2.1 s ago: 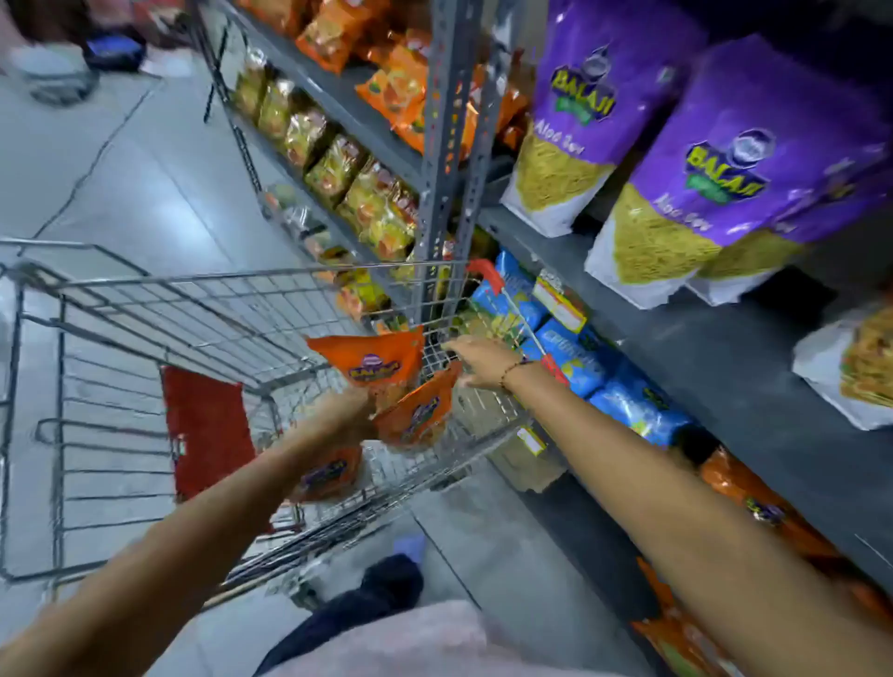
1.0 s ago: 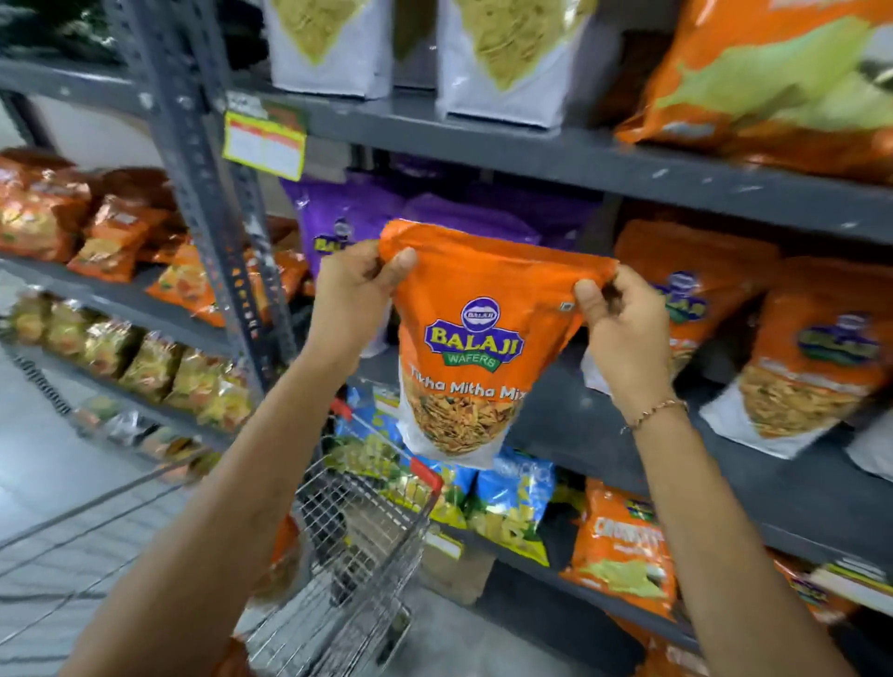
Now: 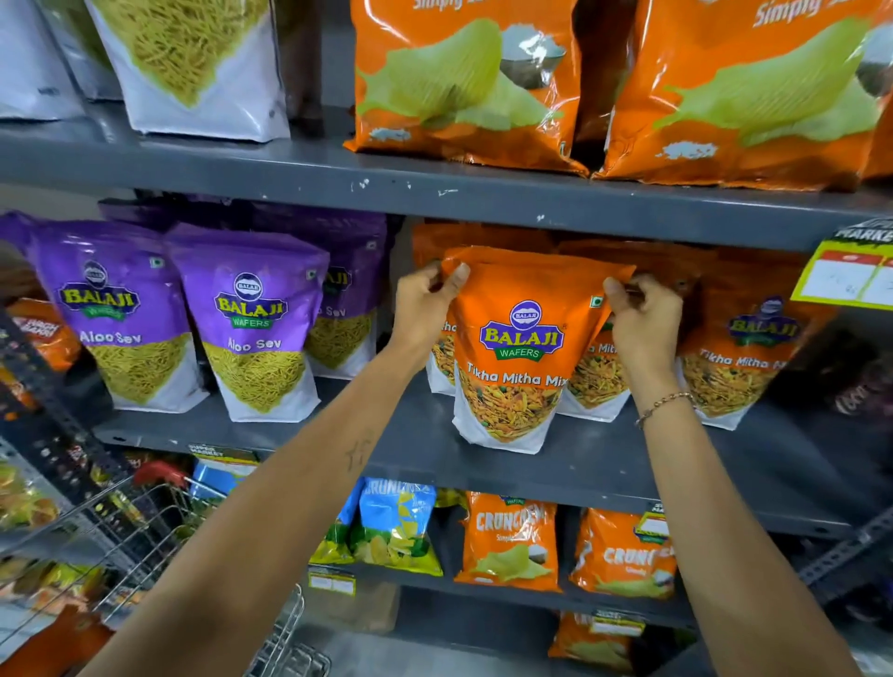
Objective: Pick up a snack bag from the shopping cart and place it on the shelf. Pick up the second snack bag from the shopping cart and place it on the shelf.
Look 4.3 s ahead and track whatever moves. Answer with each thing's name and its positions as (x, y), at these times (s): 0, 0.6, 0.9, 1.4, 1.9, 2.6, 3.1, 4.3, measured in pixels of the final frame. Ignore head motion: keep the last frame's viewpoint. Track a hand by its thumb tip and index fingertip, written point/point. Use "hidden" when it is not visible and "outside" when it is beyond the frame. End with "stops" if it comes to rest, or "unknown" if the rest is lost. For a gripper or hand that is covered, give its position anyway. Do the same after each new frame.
orange Tikha Mitha Mix bag: (59, 648) (59, 648) (59, 648) outside outside (234, 448) (648, 429) (772, 365)
left hand: (463, 266)/(466, 267) (458, 295)/(453, 290) (293, 391)/(297, 391) outside outside (173, 360)/(164, 377) (592, 319)/(544, 354) (538, 377)/(533, 389)
right hand: (606, 276)/(603, 283) (624, 297)/(643, 296) (365, 403)/(367, 407) (57, 646)/(62, 588) (82, 601)/(79, 611) (354, 385)/(344, 407) (778, 343)/(765, 354) (589, 421)/(586, 421)

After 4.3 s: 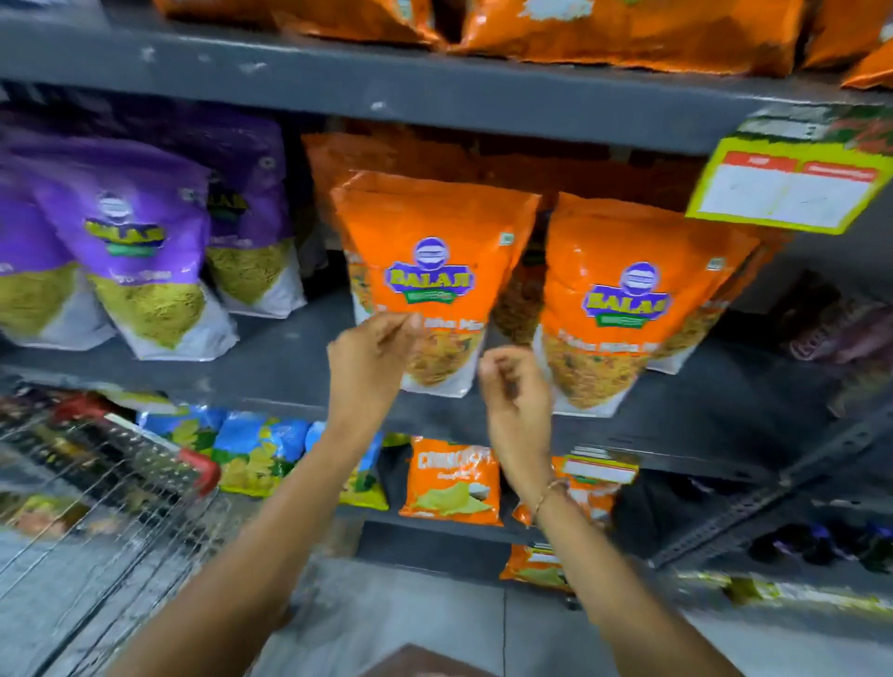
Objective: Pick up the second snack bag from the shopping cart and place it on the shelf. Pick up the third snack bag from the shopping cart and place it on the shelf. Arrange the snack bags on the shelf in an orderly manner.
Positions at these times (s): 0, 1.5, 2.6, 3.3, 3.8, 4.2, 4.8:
orange Tikha Mitha Mix bag: (428, 282) (428, 282) (428, 282) (428, 282) (428, 282) (428, 282) (376, 281)
orange Tikha Mitha Mix bag: hidden outside (701, 410) (767, 338) stops
left hand: (423, 312)/(426, 326) outside (651, 304)/(615, 323) (760, 286)/(730, 303) (684, 342)/(684, 330) (391, 386)/(364, 371) (361, 373)/(341, 339)
right hand: (485, 362)/(482, 361) outside (872, 329)/(859, 360) (870, 254)/(864, 265) (797, 329)/(782, 333) (453, 374)/(498, 332) (391, 382)/(423, 336)

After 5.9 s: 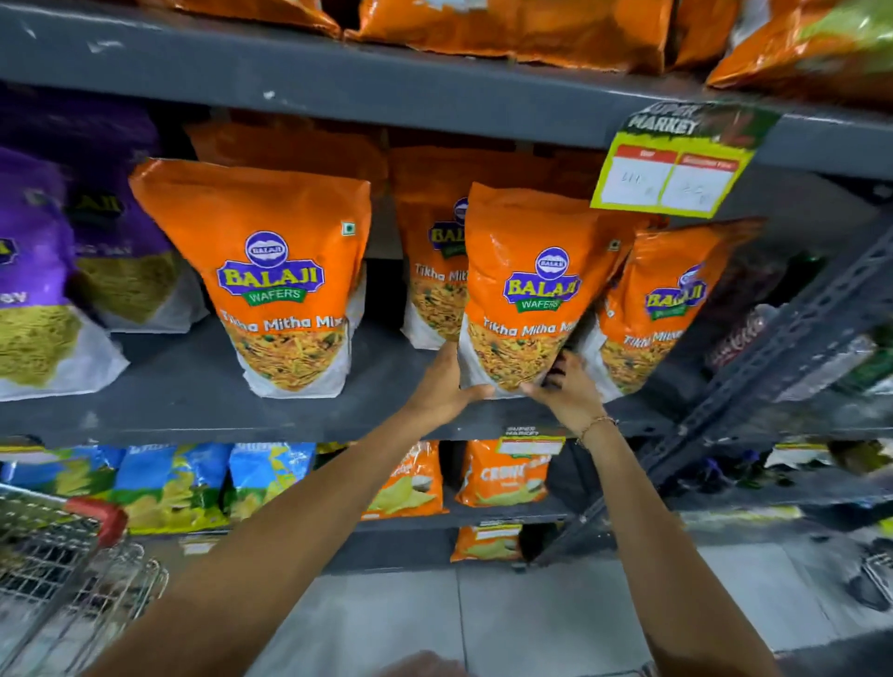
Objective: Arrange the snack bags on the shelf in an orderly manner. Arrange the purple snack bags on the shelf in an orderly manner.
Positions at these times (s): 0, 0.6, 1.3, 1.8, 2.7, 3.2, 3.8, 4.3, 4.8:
orange Tikha Mitha Mix bag: (537, 290) (466, 291) stops
orange Tikha Mitha Mix bag: (666, 306) (666, 306) (666, 306) (638, 306) (597, 333) (597, 333) (597, 333) (597, 333) hidden
purple Aloo Sev bag: (35, 279) (35, 279) (35, 279) (35, 279) (35, 279) (35, 279) (19, 264) (87, 265) (96, 264)
left hand: (497, 382)/(467, 345) (431, 381)/(398, 352) (592, 407)/(553, 363) (607, 389)/(564, 350) (554, 391)/(521, 360) (119, 376)/(139, 389) (24, 381)/outside (79, 379)/(48, 347) outside
right hand: (520, 389)/(543, 360) (459, 390)/(488, 356) (650, 394)/(691, 354) (617, 391)/(640, 354) (623, 392)/(636, 378) (242, 393)/(246, 383) (59, 375)/(103, 337) (110, 371)/(151, 335) outside

